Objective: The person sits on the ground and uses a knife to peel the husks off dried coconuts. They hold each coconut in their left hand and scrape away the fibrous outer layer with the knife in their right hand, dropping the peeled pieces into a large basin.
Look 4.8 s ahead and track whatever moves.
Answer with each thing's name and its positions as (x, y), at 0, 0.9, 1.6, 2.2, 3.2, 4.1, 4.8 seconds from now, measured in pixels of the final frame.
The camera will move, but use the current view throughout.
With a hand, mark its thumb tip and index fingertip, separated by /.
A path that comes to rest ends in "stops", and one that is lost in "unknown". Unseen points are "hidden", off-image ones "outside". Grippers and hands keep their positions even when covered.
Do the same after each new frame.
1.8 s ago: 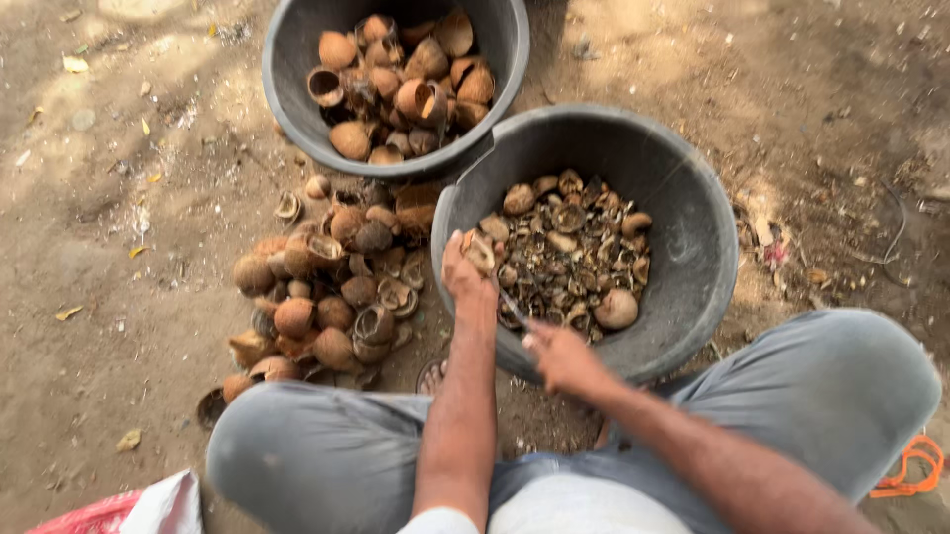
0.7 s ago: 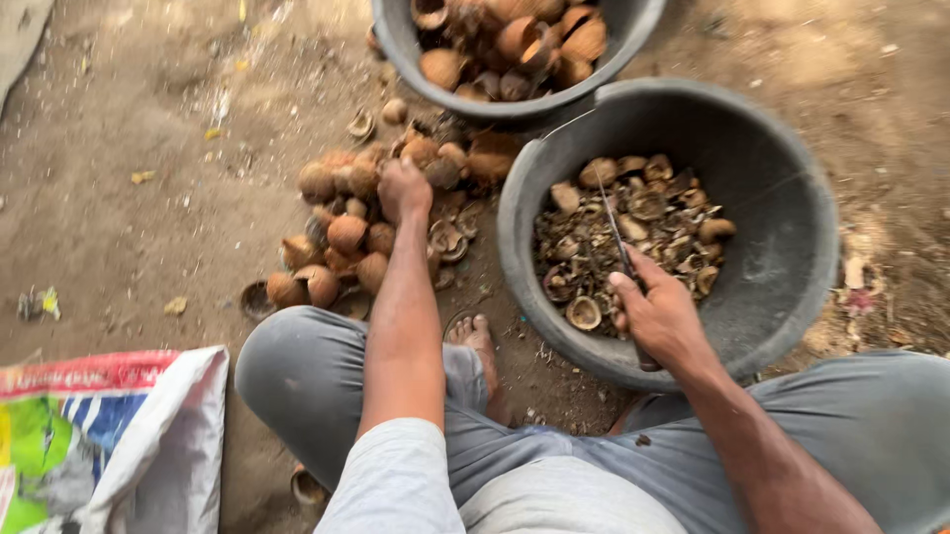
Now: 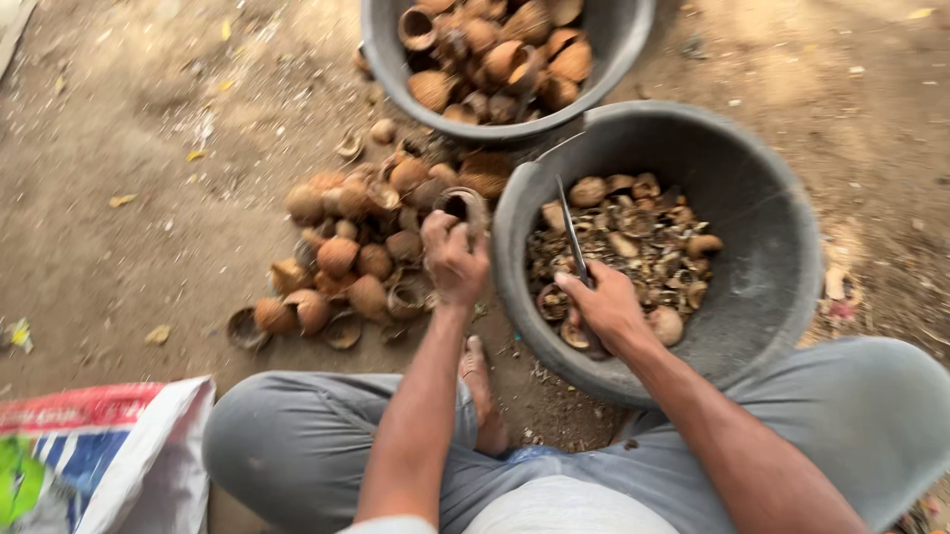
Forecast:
knife with dark handle: (576, 255) (643, 250) (675, 243) (626, 266) (602, 238) (575, 287) (565, 335)
grey-brown coconut shell cup: (463, 211) (576, 249) (552, 259) (589, 254) (450, 122) stops
left hand: (480, 223)/(467, 228) (568, 248)/(572, 250) (542, 236)/(553, 251) (619, 294)/(593, 213) (420, 257)/(419, 258) (510, 226)/(530, 227) (515, 239)/(538, 241)
right hand: (560, 281)/(570, 287) (606, 268)/(623, 247) (622, 251)/(639, 226) (641, 233)/(602, 251) (585, 242)/(583, 240) (569, 300)/(568, 265) (576, 359)/(568, 325)

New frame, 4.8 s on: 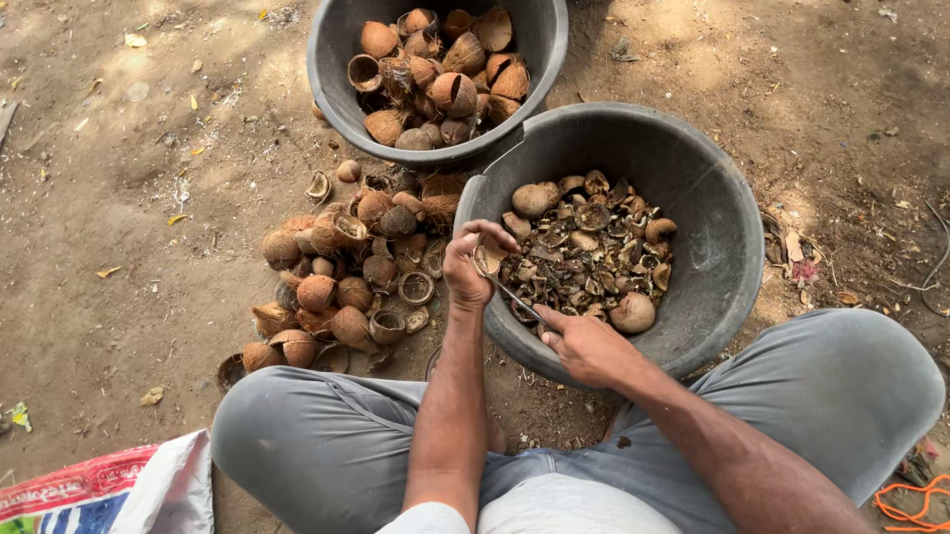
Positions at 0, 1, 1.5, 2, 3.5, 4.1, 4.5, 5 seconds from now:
knife with dark handle: (534, 314) (527, 329) (528, 321) (524, 322) (550, 256) (527, 295) (526, 322) (532, 310)
shallow tan coconut shell fragment: (488, 258) (498, 256) (506, 258) (509, 262) (528, 264) (505, 253) (505, 261) (509, 261)
left hand: (472, 231)/(493, 230) (476, 240)/(491, 236) (483, 241)/(503, 234) (482, 246)/(496, 244) (503, 239)/(521, 233) (481, 235)/(493, 234) (483, 244)/(495, 244) (481, 242)/(495, 243)
right hand: (547, 334)/(537, 305) (525, 343)/(515, 318) (535, 338)/(527, 311) (516, 327)/(505, 321) (541, 274)/(544, 252) (542, 325)/(536, 296) (527, 334)/(516, 309) (537, 323)/(526, 296)

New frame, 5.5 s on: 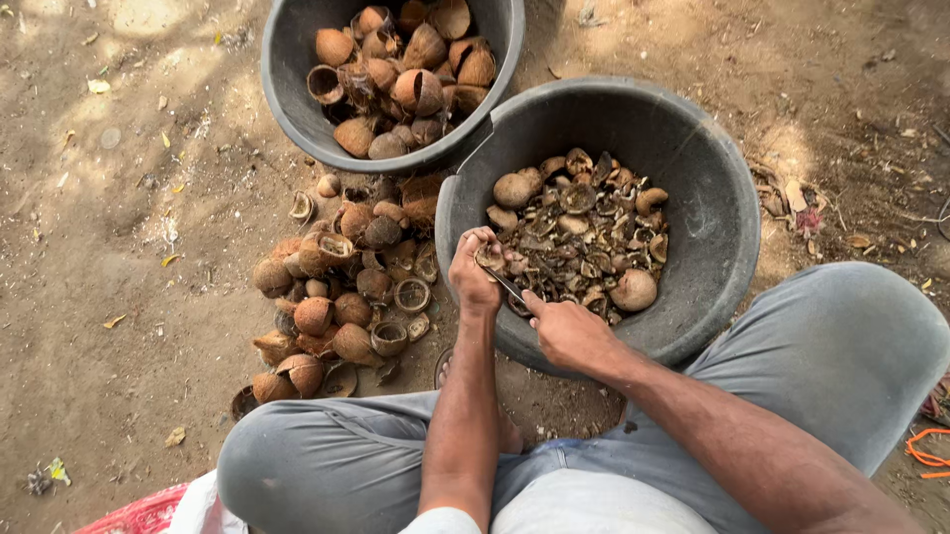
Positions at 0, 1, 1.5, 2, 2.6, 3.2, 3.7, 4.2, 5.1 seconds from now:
knife with dark handle: (518, 297) (526, 303) (525, 317) (523, 289) (578, 219) (565, 222) (540, 235) (533, 221) (536, 291)
shallow tan coconut shell fragment: (488, 258) (493, 262) (492, 264) (494, 261) (454, 188) (414, 114) hidden hidden hidden
half coconut shell with dried kernel: (411, 294) (411, 294) (411, 294) (411, 294) (411, 294) (411, 294) (390, 260) (493, 252) (452, 251)
left hand: (472, 241)/(482, 239) (469, 240)/(484, 236) (470, 246)/(481, 242) (470, 237)/(480, 236) (489, 229)/(486, 220) (390, 261)/(382, 258) (409, 259)/(382, 262) (508, 251)/(478, 228) (430, 228)/(461, 208)
right hand: (537, 320)/(529, 298) (540, 323)/(529, 296) (522, 327)/(514, 305) (532, 315)/(525, 284) (577, 245)/(583, 199) (562, 248)/(565, 201) (533, 257)/(540, 219) (511, 233)/(521, 228) (554, 318)/(543, 283)

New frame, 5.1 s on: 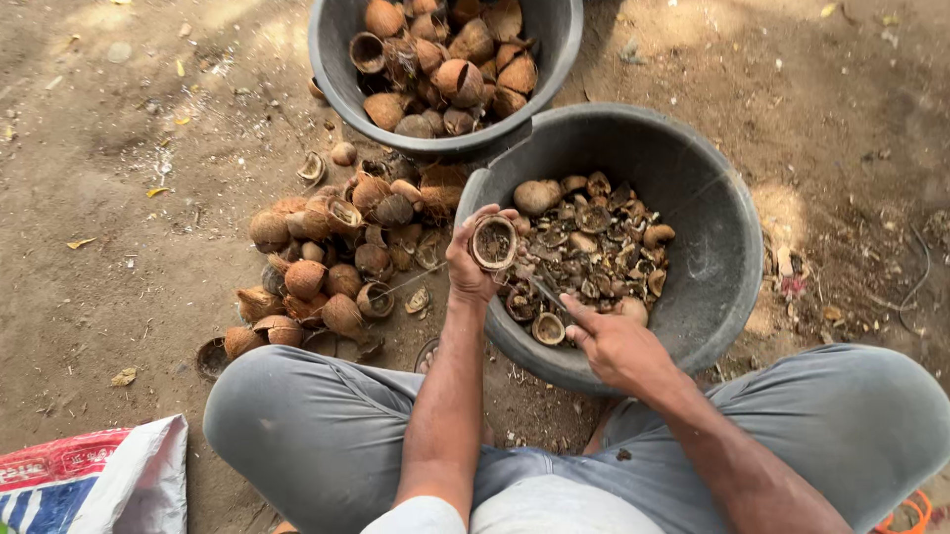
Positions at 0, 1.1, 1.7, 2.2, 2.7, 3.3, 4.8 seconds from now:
knife with dark handle: (555, 300) (543, 305) (540, 317) (544, 305) (553, 320) (549, 309) (549, 308)
half coconut shell with dried kernel: (493, 242) (508, 246) (517, 259) (509, 254) (526, 260) (512, 254) (508, 254)
left hand: (466, 216)/(497, 204) (491, 226)/(512, 213) (512, 239)/(526, 232) (495, 230)/(505, 221) (525, 245)/(538, 236) (495, 227)/(508, 220) (491, 237)/(516, 224)
right hand: (569, 327)/(561, 294) (560, 329)/(549, 301) (541, 330)/(534, 310) (554, 330)/(546, 302) (558, 337)/(547, 316) (553, 326)/(548, 304) (576, 336)/(560, 305)

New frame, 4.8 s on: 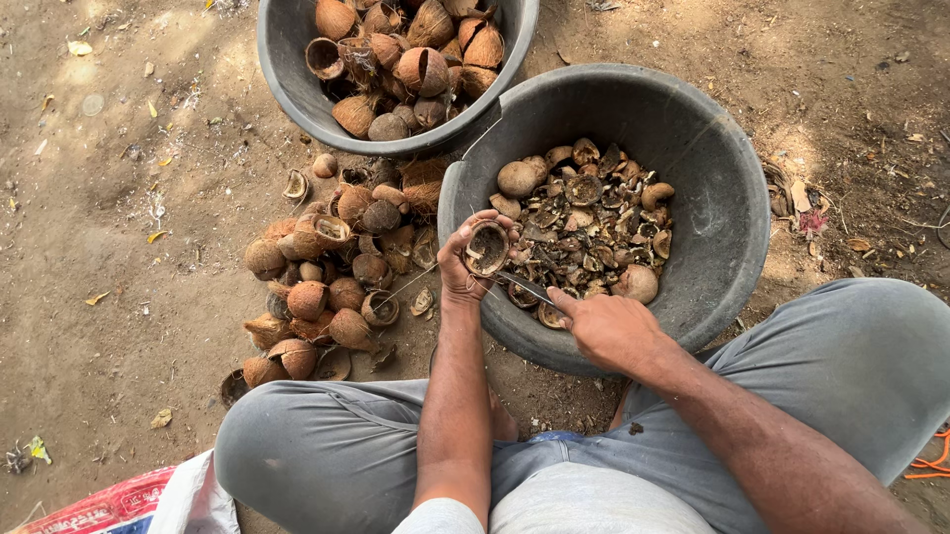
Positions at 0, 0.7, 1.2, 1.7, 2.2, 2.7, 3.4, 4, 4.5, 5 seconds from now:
left hand: (469, 231)/(494, 211) (473, 222)/(501, 211) (474, 236)/(508, 222) (475, 234)/(500, 219) (490, 237)/(507, 222) (485, 221)/(503, 213) (483, 224)/(494, 222) (485, 232)/(509, 212) (471, 218)/(484, 204) (486, 213)/(490, 203)
right hand: (572, 319)/(552, 287) (540, 314)/(536, 282) (549, 332)/(536, 306) (542, 320)/(526, 294) (544, 321)/(536, 297) (572, 319)/(554, 294) (536, 306)/(526, 285) (546, 323)/(534, 302) (533, 308)/(527, 282) (540, 312)/(536, 287)

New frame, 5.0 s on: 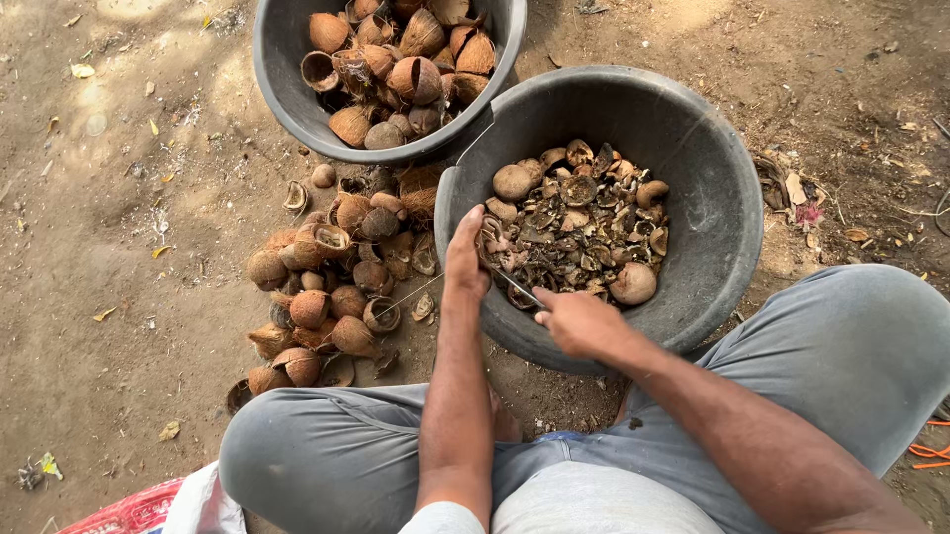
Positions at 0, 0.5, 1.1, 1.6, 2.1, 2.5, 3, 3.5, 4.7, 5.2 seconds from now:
knife with dark handle: (528, 295) (536, 314) (532, 285) (532, 305) (535, 309) (522, 302) (528, 298) (526, 313) (530, 303) (529, 290)
half coconut shell with dried kernel: (488, 242) (494, 259) (481, 248) (486, 244) (505, 256) (498, 255) (481, 247) (488, 255) stops
left hand: (480, 218)/(485, 208) (493, 239)/(503, 226) (466, 216)/(475, 223) (469, 225)/(482, 206) (501, 235)/(504, 220) (491, 233)/(494, 231) (464, 227)/(486, 213) (472, 240)/(495, 221) (477, 231)/(495, 214) (480, 224)/(487, 227)
right hand: (536, 313)/(532, 288) (536, 327)/(525, 319) (543, 307)/(546, 275) (540, 324)/(532, 303) (544, 324)/(544, 314) (526, 310)/(524, 314) (546, 318)/(534, 292) (533, 328)/(518, 302) (538, 317)/(526, 295) (541, 311)/(537, 283)

